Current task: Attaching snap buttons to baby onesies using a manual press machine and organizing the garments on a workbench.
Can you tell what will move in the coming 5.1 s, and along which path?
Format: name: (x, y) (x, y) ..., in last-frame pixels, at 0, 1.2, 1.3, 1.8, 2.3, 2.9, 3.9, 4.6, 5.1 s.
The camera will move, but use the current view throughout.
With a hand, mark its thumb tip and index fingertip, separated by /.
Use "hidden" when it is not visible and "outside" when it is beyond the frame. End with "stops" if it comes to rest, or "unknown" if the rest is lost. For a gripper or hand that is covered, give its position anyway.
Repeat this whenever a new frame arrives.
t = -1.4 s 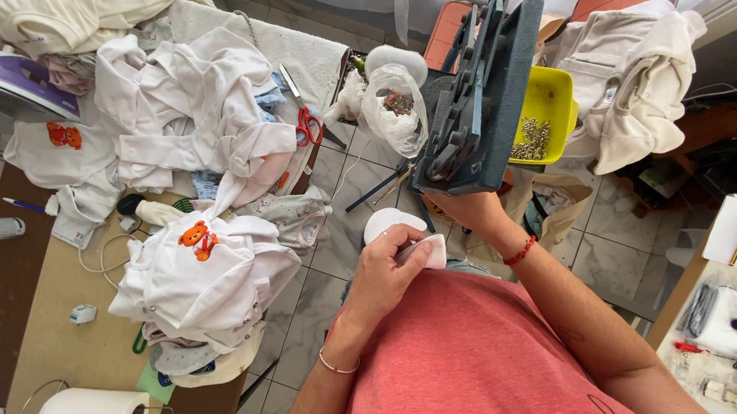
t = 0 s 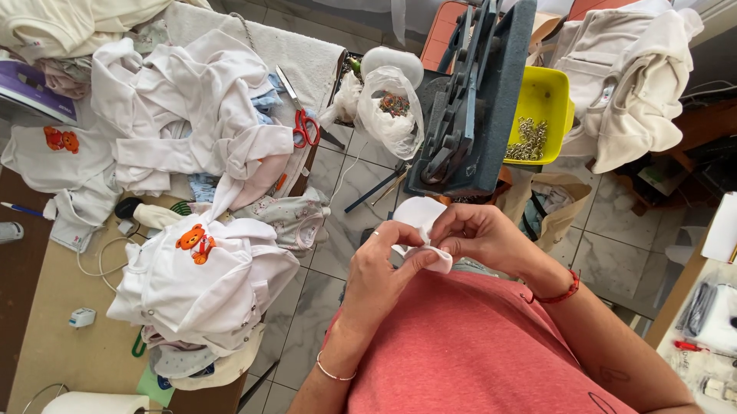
white baby onesie: (421, 228) (388, 183) (385, 182) (372, 187) (377, 180) (420, 219) (392, 211) (391, 204) (401, 207)
left hand: (436, 253)/(420, 242) (407, 178)/(406, 181) (406, 177)/(405, 181) (406, 175)/(404, 177) (401, 191)/(403, 191) (439, 225)/(436, 221) (417, 219)/(416, 219) (413, 222)/(414, 221) (419, 224)/(420, 223)
right hand: (436, 249)/(431, 234) (475, 210)/(460, 197) (474, 214)/(457, 200) (456, 194)/(440, 184) (439, 201)/(437, 192) (502, 115)/(509, 116) (458, 166)/(457, 163) (455, 176)/(450, 170) (518, 146)/(521, 145)

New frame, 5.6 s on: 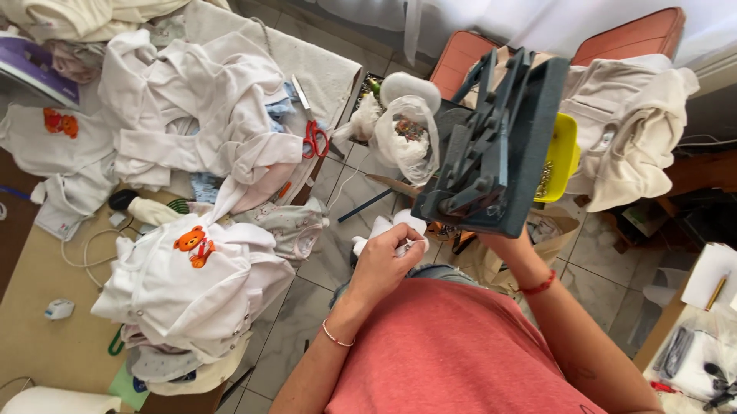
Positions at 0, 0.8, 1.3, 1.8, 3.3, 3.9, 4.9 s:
white baby onesie: (395, 232) (395, 233) (404, 218) (385, 216) (425, 254) (488, 268) (401, 275)
left hand: (423, 246)/(422, 245) (426, 245)/(428, 243) (417, 207)/(417, 208) (413, 204)/(413, 204) (367, 237)/(373, 233) (392, 294)/(390, 283) (407, 300)/(404, 266)
right hand: (459, 192)/(463, 200) (444, 228)/(438, 218) (444, 214)/(436, 202) (446, 215)/(442, 202) (493, 244)/(493, 244) (585, 231)/(585, 235) (474, 179)/(486, 166)

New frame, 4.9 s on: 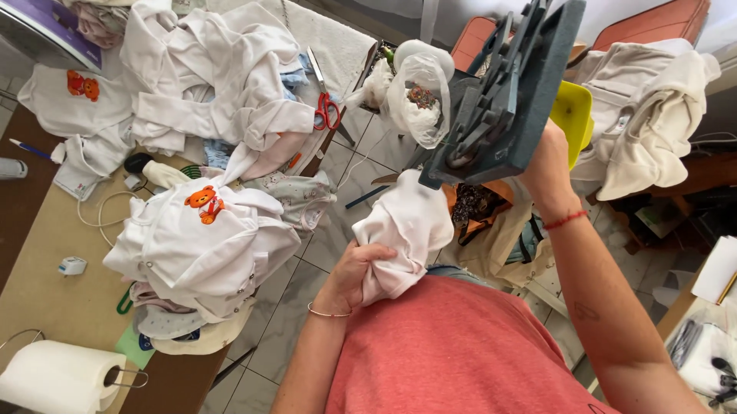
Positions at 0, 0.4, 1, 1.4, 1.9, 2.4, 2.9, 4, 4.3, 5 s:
white baby onesie: (403, 233) (401, 236) (403, 231) (404, 234) (397, 230) (399, 229) (393, 230) (398, 217) (400, 214) (399, 211)
left hand: (408, 255)/(406, 226) (417, 265)/(411, 229) (415, 264)/(408, 229) (418, 261)/(411, 227) (417, 253)/(408, 219) (415, 253)/(409, 220) (408, 253)/(397, 227) (426, 180)/(426, 182) (426, 174)/(427, 176) (425, 171)/(425, 174)
right hand: (482, 146)/(495, 133) (437, 178)/(443, 154) (503, 151)/(503, 145) (542, 131)/(543, 129) (470, 148)/(470, 149) (457, 162)/(456, 167) (409, 224)/(419, 214) (452, 186)/(449, 175) (442, 165)/(450, 169) (443, 151)/(448, 158)

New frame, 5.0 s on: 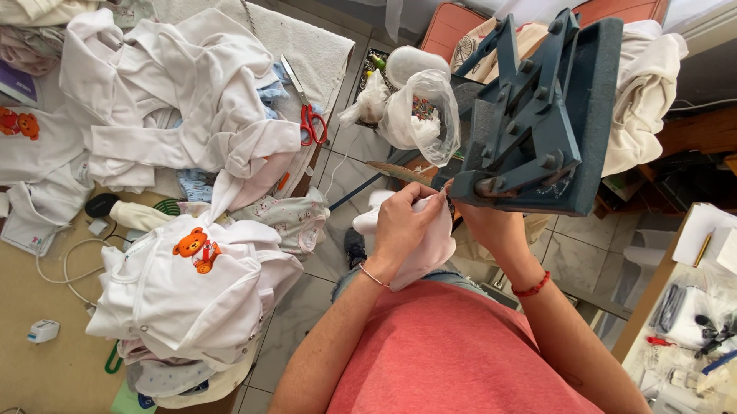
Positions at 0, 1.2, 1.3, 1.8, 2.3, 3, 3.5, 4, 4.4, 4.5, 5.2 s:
white baby onesie: (417, 239) (389, 215) (389, 212) (395, 211) (395, 216) (389, 290) (465, 267) (447, 264) (445, 249) (442, 248) (431, 247)
left hand: (441, 195)/(439, 197) (433, 194)/(434, 195) (433, 193)/(434, 195) (432, 193)/(435, 195) (433, 201)/(433, 201) (307, 265)/(321, 296) (437, 275)/(433, 272) (445, 270)/(442, 278) (467, 254)/(459, 252) (465, 248)/(457, 243) (453, 245)/(445, 244)
right hand: (457, 172)/(462, 178) (460, 151)/(465, 142) (458, 152)/(464, 141) (465, 168)/(474, 151) (489, 215)/(496, 207) (429, 256)/(422, 239) (474, 235)/(467, 239) (514, 179)/(517, 176) (501, 152)/(505, 147) (498, 152)/(502, 144) (460, 191)/(467, 170)

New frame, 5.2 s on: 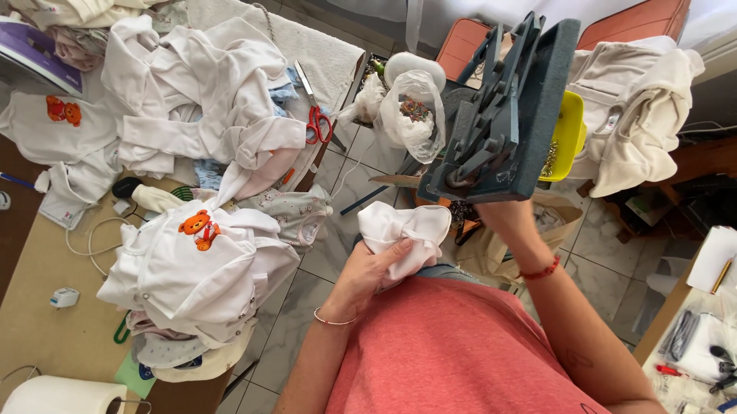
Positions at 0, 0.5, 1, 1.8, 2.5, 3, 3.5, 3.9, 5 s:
white baby onesie: (403, 236) (402, 235) (409, 235) (399, 232) (400, 239) (415, 241) (413, 241) (412, 229) (388, 217)
left hand: (422, 233)/(419, 235) (419, 232)/(414, 235) (424, 232)/(419, 233) (420, 226)/(416, 227) (406, 244)/(384, 246) (437, 236)/(437, 229) (434, 218)/(433, 213) (428, 194)/(427, 194) (423, 188)/(423, 190)
right hand: (444, 189)/(453, 169) (462, 194)/(460, 179) (539, 149)/(537, 148) (448, 183)/(449, 195) (432, 233)/(426, 232) (443, 218)/(437, 218) (444, 209)/(442, 205) (442, 187)/(444, 183) (453, 176)/(451, 167)

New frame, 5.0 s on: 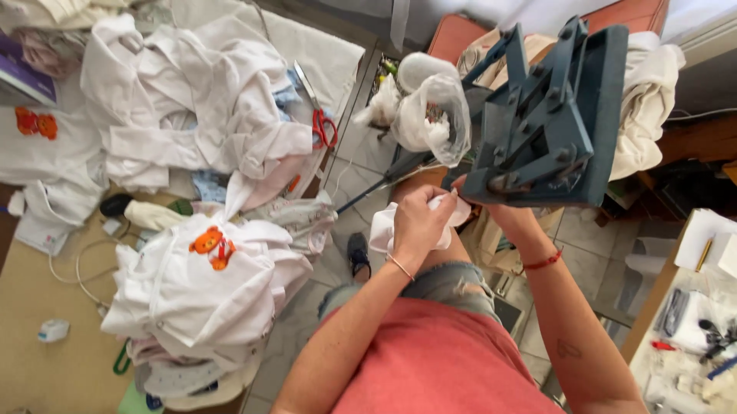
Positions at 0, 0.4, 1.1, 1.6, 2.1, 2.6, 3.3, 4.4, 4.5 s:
white baby onesie: (412, 223) (400, 219) (401, 223) (392, 218) (436, 250) (429, 252) (439, 248) (435, 246) (433, 246)
left hand: (455, 194)/(452, 196) (449, 197)/(448, 197) (451, 199)/(447, 198) (449, 211)/(445, 208) (449, 238)/(441, 250) (446, 249)/(437, 260) (455, 246)/(444, 258) (463, 240)/(453, 247) (459, 241)/(450, 249)
right hand: (472, 178)/(469, 169) (477, 169)/(478, 162) (503, 177)/(505, 174) (516, 228)/(520, 212) (551, 130)/(565, 140) (523, 135)/(524, 133) (476, 194)/(475, 192) (484, 180)/(481, 188) (479, 181)/(478, 188)

